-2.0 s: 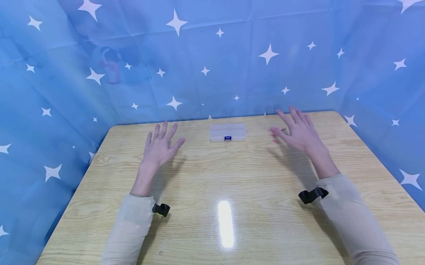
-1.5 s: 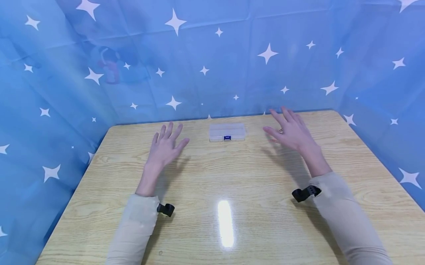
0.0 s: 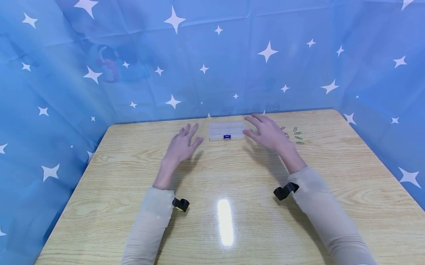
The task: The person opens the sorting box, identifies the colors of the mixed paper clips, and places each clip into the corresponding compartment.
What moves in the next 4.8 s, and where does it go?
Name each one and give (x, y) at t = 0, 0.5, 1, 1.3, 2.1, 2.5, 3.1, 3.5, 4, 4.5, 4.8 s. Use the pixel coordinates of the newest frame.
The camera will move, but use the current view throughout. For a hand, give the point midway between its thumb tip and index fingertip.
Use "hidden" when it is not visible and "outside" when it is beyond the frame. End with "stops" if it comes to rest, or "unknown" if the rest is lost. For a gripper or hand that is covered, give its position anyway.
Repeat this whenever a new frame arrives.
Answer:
left hand: (205, 130) (208, 131) (210, 131) (212, 131) (217, 129) (217, 130) unknown
right hand: (249, 124) (244, 127) (239, 130) (237, 133) (235, 135) (235, 135) (235, 136) (235, 134) (242, 131) stops

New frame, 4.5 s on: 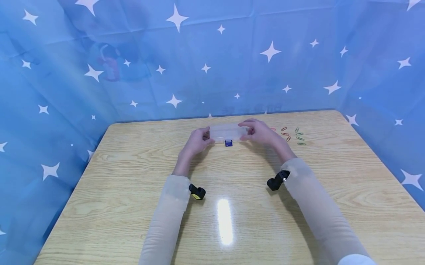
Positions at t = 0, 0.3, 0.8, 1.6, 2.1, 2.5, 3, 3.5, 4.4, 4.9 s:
right hand: (244, 132) (245, 130) (245, 124) (247, 114) (248, 115) (248, 122) (249, 123) (249, 122) (258, 119) (263, 122)

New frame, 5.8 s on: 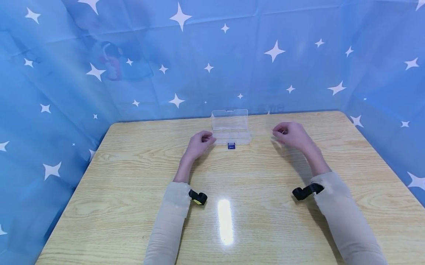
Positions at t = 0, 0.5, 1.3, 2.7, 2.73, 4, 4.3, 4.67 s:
pink paper clip: (281, 141) (281, 141) (280, 142) (269, 136) (268, 136) (246, 137) (244, 138) (244, 140)
right hand: (279, 133) (285, 139) (289, 142) (277, 136) (276, 136) (253, 135) stops

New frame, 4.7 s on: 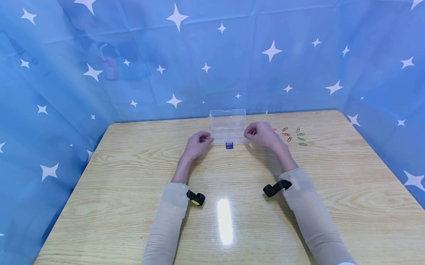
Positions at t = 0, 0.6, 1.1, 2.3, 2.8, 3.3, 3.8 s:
right hand: (251, 136) (258, 133) (270, 132) (283, 135) (283, 137) (283, 137) (279, 135)

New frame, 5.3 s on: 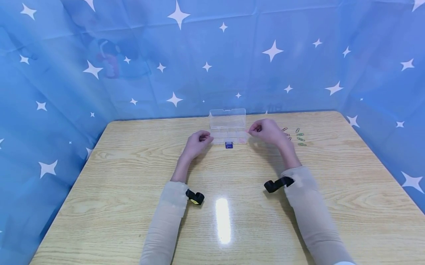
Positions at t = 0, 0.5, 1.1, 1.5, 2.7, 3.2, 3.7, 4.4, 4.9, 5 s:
pink paper clip: (247, 132) (242, 134) (243, 138) stops
pink paper clip: (273, 129) (273, 129) (273, 129) (273, 129) (273, 129) (272, 129) (271, 131) (264, 128) (256, 128) (254, 129)
right hand: (255, 133) (250, 135) (251, 135) (254, 131) (276, 126) (278, 130) (279, 132) (272, 128) (264, 129) (262, 129)

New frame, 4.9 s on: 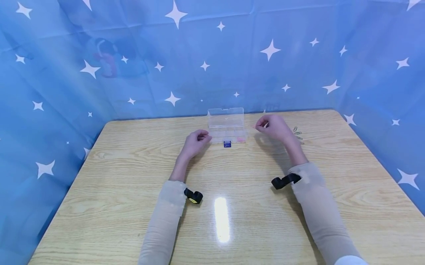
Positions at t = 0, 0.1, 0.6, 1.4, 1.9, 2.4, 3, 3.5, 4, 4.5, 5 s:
pink paper clip: (254, 127) (252, 128) (244, 132) (240, 137) stops
right hand: (262, 127) (260, 128) (252, 132) (249, 134) (254, 132) (259, 132) (270, 131) (282, 130) (289, 133) (293, 136) (294, 138)

